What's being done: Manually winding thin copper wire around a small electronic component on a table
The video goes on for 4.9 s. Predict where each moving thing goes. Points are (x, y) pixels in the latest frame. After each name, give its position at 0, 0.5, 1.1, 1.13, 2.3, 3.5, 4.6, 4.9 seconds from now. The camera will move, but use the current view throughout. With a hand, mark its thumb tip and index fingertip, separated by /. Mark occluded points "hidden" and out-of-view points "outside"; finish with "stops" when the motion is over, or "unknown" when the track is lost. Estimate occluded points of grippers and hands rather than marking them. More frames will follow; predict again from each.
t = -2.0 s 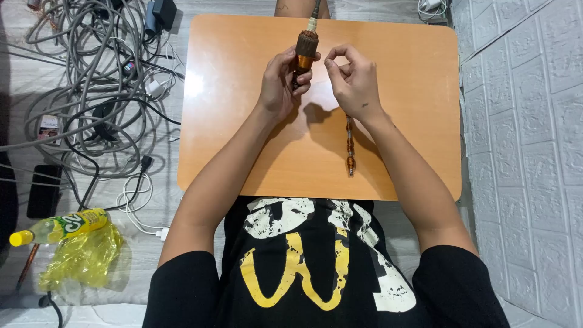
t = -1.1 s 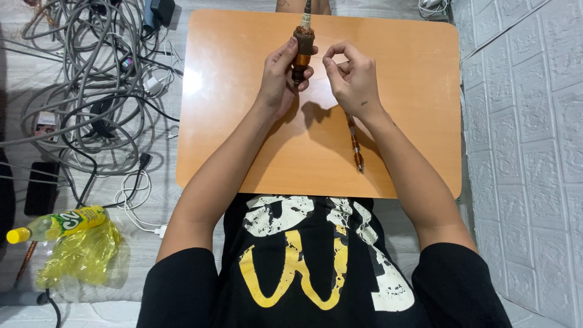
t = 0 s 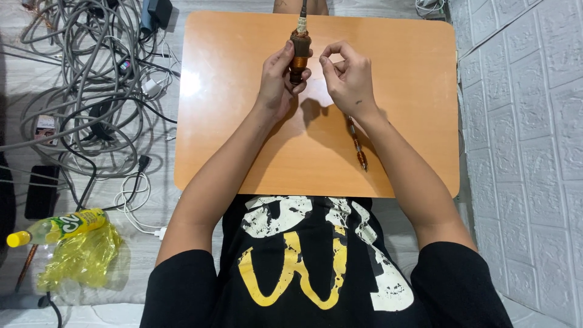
small motor armature with copper winding: (300, 51) (300, 52) (302, 51) (302, 51) (299, 49) (302, 48) (319, 76) (302, 51)
left hand: (287, 45)/(305, 46) (285, 42)/(308, 49) (290, 49)/(309, 44) (292, 49)/(309, 46) (290, 45)/(304, 47) (292, 38)/(312, 37) (318, 77)/(323, 76) (302, 52)/(307, 52)
right hand: (324, 61)/(324, 60) (324, 63)/(322, 60) (324, 62)/(324, 61) (324, 62)/(323, 61) (325, 63)/(324, 62) (326, 61)/(324, 61) (349, 89)/(349, 85) (354, 79)/(360, 45)

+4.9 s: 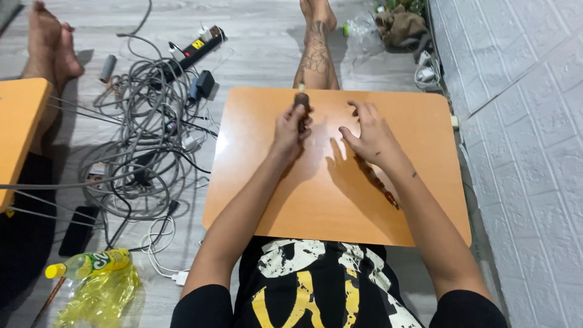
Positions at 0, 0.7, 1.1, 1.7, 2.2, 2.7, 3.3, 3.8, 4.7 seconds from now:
small motor armature with copper winding: (302, 107) (228, 70) (180, 72) (168, 75) (268, 80) (290, 91) (286, 90) (287, 98) (276, 90)
thin metal rod wrapped in copper wire: (377, 182) (344, 145) (364, 125) (372, 124) stops
left hand: (302, 107)/(306, 107) (228, 70)/(233, 70) (180, 73)/(182, 71) (166, 77)/(171, 75) (268, 83)/(274, 79) (292, 98)/(296, 86) (284, 94)/(288, 86) (279, 99)/(294, 94) (273, 86)/(288, 82)
right hand: (346, 130)/(349, 102) (356, 149)/(356, 143) (379, 136)/(370, 121) (383, 134)/(377, 119) (295, 111)/(297, 92) (302, 99)/(304, 100) (301, 99)/(299, 96) (296, 106)/(294, 105) (296, 103)/(296, 105)

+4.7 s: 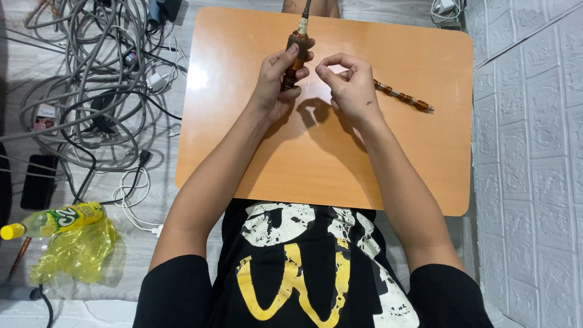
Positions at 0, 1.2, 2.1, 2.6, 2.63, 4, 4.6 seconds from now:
left hand: (295, 47)/(311, 42) (290, 46)/(300, 43) (286, 45)/(301, 40) (292, 49)/(304, 48) (291, 48)/(304, 47) (280, 42)/(302, 49) (288, 44)/(304, 39)
right hand: (320, 70)/(319, 73) (328, 67)/(326, 69) (325, 60)/(320, 59) (325, 60)/(320, 59) (326, 60)/(321, 59) stops

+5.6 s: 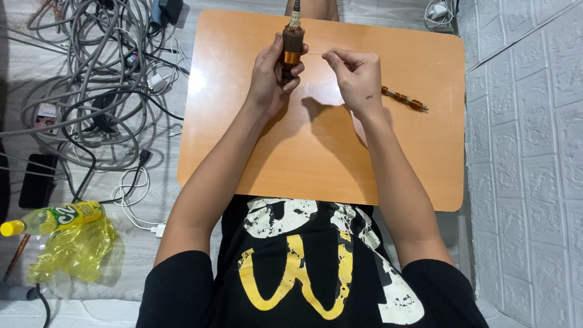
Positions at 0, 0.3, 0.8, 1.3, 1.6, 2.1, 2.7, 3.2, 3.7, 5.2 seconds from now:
left hand: (274, 36)/(299, 39) (288, 48)/(301, 32) (278, 37)/(300, 36) (277, 37)/(297, 41) (275, 34)/(300, 32) (278, 36)/(294, 38) (274, 36)/(295, 38) (272, 33)/(295, 35) (272, 35)/(300, 32) (284, 43)/(300, 35)

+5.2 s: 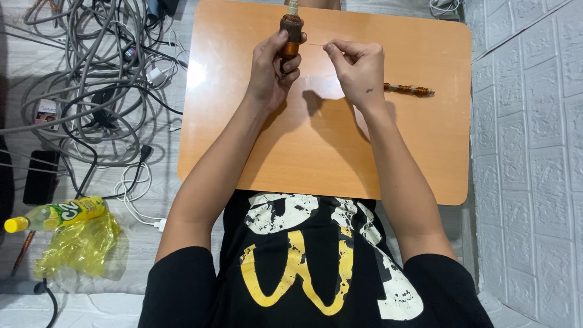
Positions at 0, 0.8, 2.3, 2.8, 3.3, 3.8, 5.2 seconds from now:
left hand: (282, 34)/(299, 25) (286, 37)/(298, 27) (266, 23)/(298, 19) (272, 25)/(297, 26) (272, 22)/(296, 23) (280, 25)/(300, 22) (272, 23)/(302, 23)

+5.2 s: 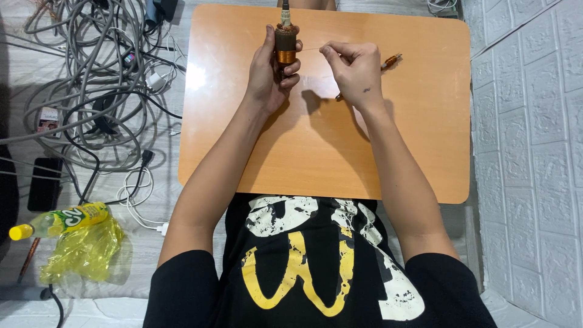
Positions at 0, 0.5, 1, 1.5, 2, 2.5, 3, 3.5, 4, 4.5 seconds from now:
small motor armature with copper winding: (285, 46) (283, 44) (284, 44) (284, 42) (282, 38) (280, 39) (282, 38) (279, 31) (271, 21) (188, 28)
thin metal rod wrapped in copper wire: (369, 77) (369, 77) (369, 77) (369, 77) (369, 77) (369, 77) (369, 77) (369, 77) (361, 65) (393, 53)
left hand: (266, 27)/(296, 26) (268, 28)/(291, 35) (262, 27)/(295, 26) (280, 47)/(297, 24) (280, 40)/(291, 20) (281, 36)/(291, 34) (276, 34)/(288, 29) (286, 35)/(292, 30) (284, 26)/(288, 18) (196, 36)/(196, 23)
right hand: (326, 49)/(321, 47) (327, 50)/(323, 46) (327, 49)/(322, 44) (331, 47)/(326, 44) (331, 47)/(326, 44) (335, 47)/(332, 43) (334, 47)/(330, 43) (331, 48)/(327, 46) (366, 72)/(352, 61) (380, 67)/(382, 56)

